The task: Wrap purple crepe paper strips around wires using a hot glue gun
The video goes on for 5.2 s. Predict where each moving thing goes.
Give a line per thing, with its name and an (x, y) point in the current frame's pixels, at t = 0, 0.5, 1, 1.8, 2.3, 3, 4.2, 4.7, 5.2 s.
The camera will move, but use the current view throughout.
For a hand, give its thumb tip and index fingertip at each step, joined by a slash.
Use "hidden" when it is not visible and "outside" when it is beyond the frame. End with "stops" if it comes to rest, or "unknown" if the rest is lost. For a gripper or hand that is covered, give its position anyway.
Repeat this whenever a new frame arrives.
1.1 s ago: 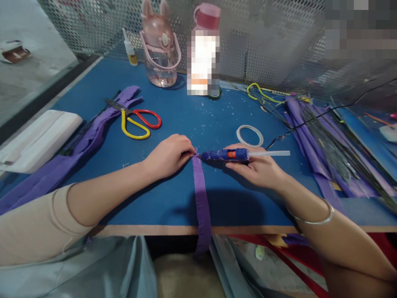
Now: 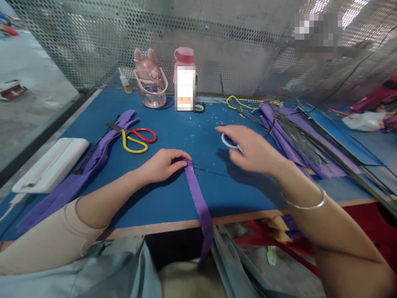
purple crepe paper strip on a wire: (197, 193) (200, 191) (201, 190) (205, 194) (206, 194) (208, 186) (203, 191) (202, 189) (190, 185)
left hand: (188, 163)/(191, 162) (195, 162)/(189, 161) (193, 164)/(192, 160) (198, 169)/(196, 173) (195, 174)/(199, 170) (195, 176)/(196, 175) (184, 172)/(194, 169) (192, 164)/(193, 169) (183, 152)/(183, 151)
right hand: (235, 148)/(219, 129) (201, 168)/(203, 167) (206, 167)/(203, 170) (208, 175)/(205, 180) (209, 176)/(206, 181) (211, 170)/(207, 172) (202, 169)/(199, 167) (204, 165)/(195, 164) (234, 126)/(235, 137)

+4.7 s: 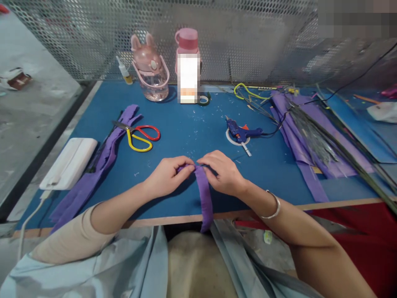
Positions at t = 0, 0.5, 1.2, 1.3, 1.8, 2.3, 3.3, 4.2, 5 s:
blue hot glue gun: (240, 132) (240, 132) (238, 131) (239, 131) (223, 144) (216, 147) (215, 150) (241, 132) (241, 132)
purple crepe paper strip on a wire: (204, 190) (193, 182) (194, 177) (195, 178) (197, 180) (197, 181) (198, 183) (196, 177) (207, 175)
left hand: (194, 166)/(196, 170) (186, 151)/(186, 149) (184, 150)/(188, 148) (188, 154)/(191, 153) (185, 151)/(190, 151) (184, 150)/(190, 150) (185, 150)/(190, 151) (182, 147)/(186, 142) (189, 148)/(188, 151)
right hand: (206, 167)/(198, 166) (239, 128)/(239, 139) (250, 138)/(238, 125) (250, 136)/(240, 123) (227, 147)/(222, 146) (216, 153)/(215, 150) (215, 157)/(215, 154) (253, 135)/(246, 119) (206, 155)/(199, 152)

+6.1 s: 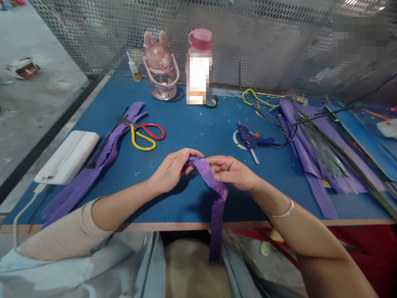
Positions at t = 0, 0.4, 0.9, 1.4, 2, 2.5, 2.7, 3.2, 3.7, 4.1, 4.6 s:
purple crepe paper strip on a wire: (217, 188) (219, 185) (209, 177) (208, 180) (211, 181) (211, 181) (211, 181) (213, 181) (223, 190) (223, 191) (224, 194)
left hand: (192, 152)/(200, 162) (201, 157)/(200, 165) (188, 151)/(190, 149) (186, 148)/(188, 149) (190, 153)/(196, 151) (191, 154)/(195, 157) (190, 153)/(194, 156) (195, 161)/(197, 149) (197, 169)/(199, 140) (184, 150)/(188, 147) (180, 140)/(182, 161)
right hand: (213, 179)/(198, 166) (214, 176)/(199, 161) (218, 159)/(210, 159) (215, 156)/(223, 164) (213, 157)/(219, 169) (211, 160)/(224, 163) (214, 156)/(227, 160) (206, 161)/(200, 157) (203, 169)/(208, 163) (207, 165)/(210, 164) (205, 171)/(207, 171)

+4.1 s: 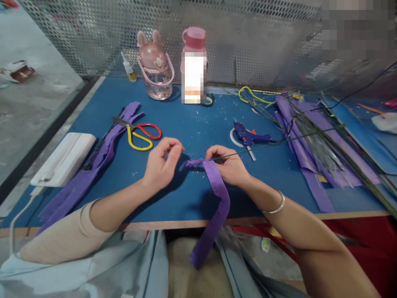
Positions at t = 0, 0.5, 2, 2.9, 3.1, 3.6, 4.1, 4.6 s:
left hand: (181, 148)/(185, 146) (176, 139)/(179, 159) (198, 171)/(200, 169) (198, 163)/(200, 169) (198, 162)/(200, 163) (196, 164)/(200, 159) (196, 168)/(198, 173) (197, 172)/(196, 174)
right hand: (204, 163)/(207, 162) (202, 169)/(204, 169) (200, 169)/(203, 167) (203, 161)/(201, 163) (201, 163)/(200, 164) (202, 162)/(203, 167) (200, 168)/(202, 171) (196, 167)/(202, 172)

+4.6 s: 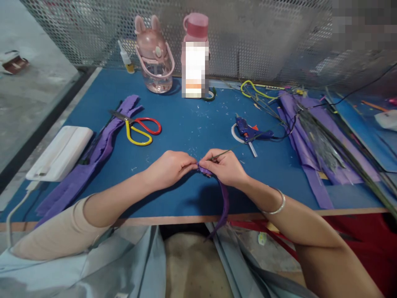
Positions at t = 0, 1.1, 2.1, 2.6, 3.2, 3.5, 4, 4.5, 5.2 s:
blue hot glue gun: (249, 132) (249, 132) (262, 114) (237, 137) (223, 147) (223, 150) (224, 147) (234, 144) (247, 133)
purple crepe paper strip on a wire: (224, 190) (218, 175) (216, 174) (216, 175) (217, 175) (217, 175) (218, 176) (218, 176) (215, 174)
left hand: (198, 167)/(196, 170) (185, 148)/(192, 147) (184, 143)/(188, 140) (195, 157)/(197, 156) (195, 157)/(197, 157) (195, 157)/(196, 157) (194, 156)/(196, 156) (194, 156)/(197, 151) (190, 154)/(192, 149)

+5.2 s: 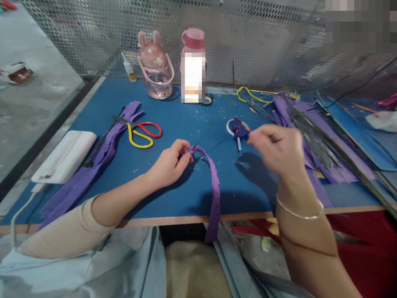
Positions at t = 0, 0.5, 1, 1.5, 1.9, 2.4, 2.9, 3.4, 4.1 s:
purple crepe paper strip on a wire: (214, 174) (231, 181) (232, 184) (234, 183) (233, 184) (231, 186) (222, 181) (216, 192) (218, 182)
left hand: (190, 155)/(192, 151) (198, 158)/(199, 161) (197, 161)/(199, 160) (201, 167)/(199, 171) (198, 159)/(194, 169) (200, 158)/(201, 162) (202, 159)/(199, 168) (201, 170)/(205, 170) (197, 161)/(200, 154)
right hand: (243, 135)/(241, 138) (211, 164)/(201, 163) (212, 164)/(207, 168) (213, 165)/(202, 165) (208, 162)/(202, 165) (206, 162)/(200, 165) (208, 159)/(205, 159) (207, 167)/(205, 168) (202, 163)/(197, 161)

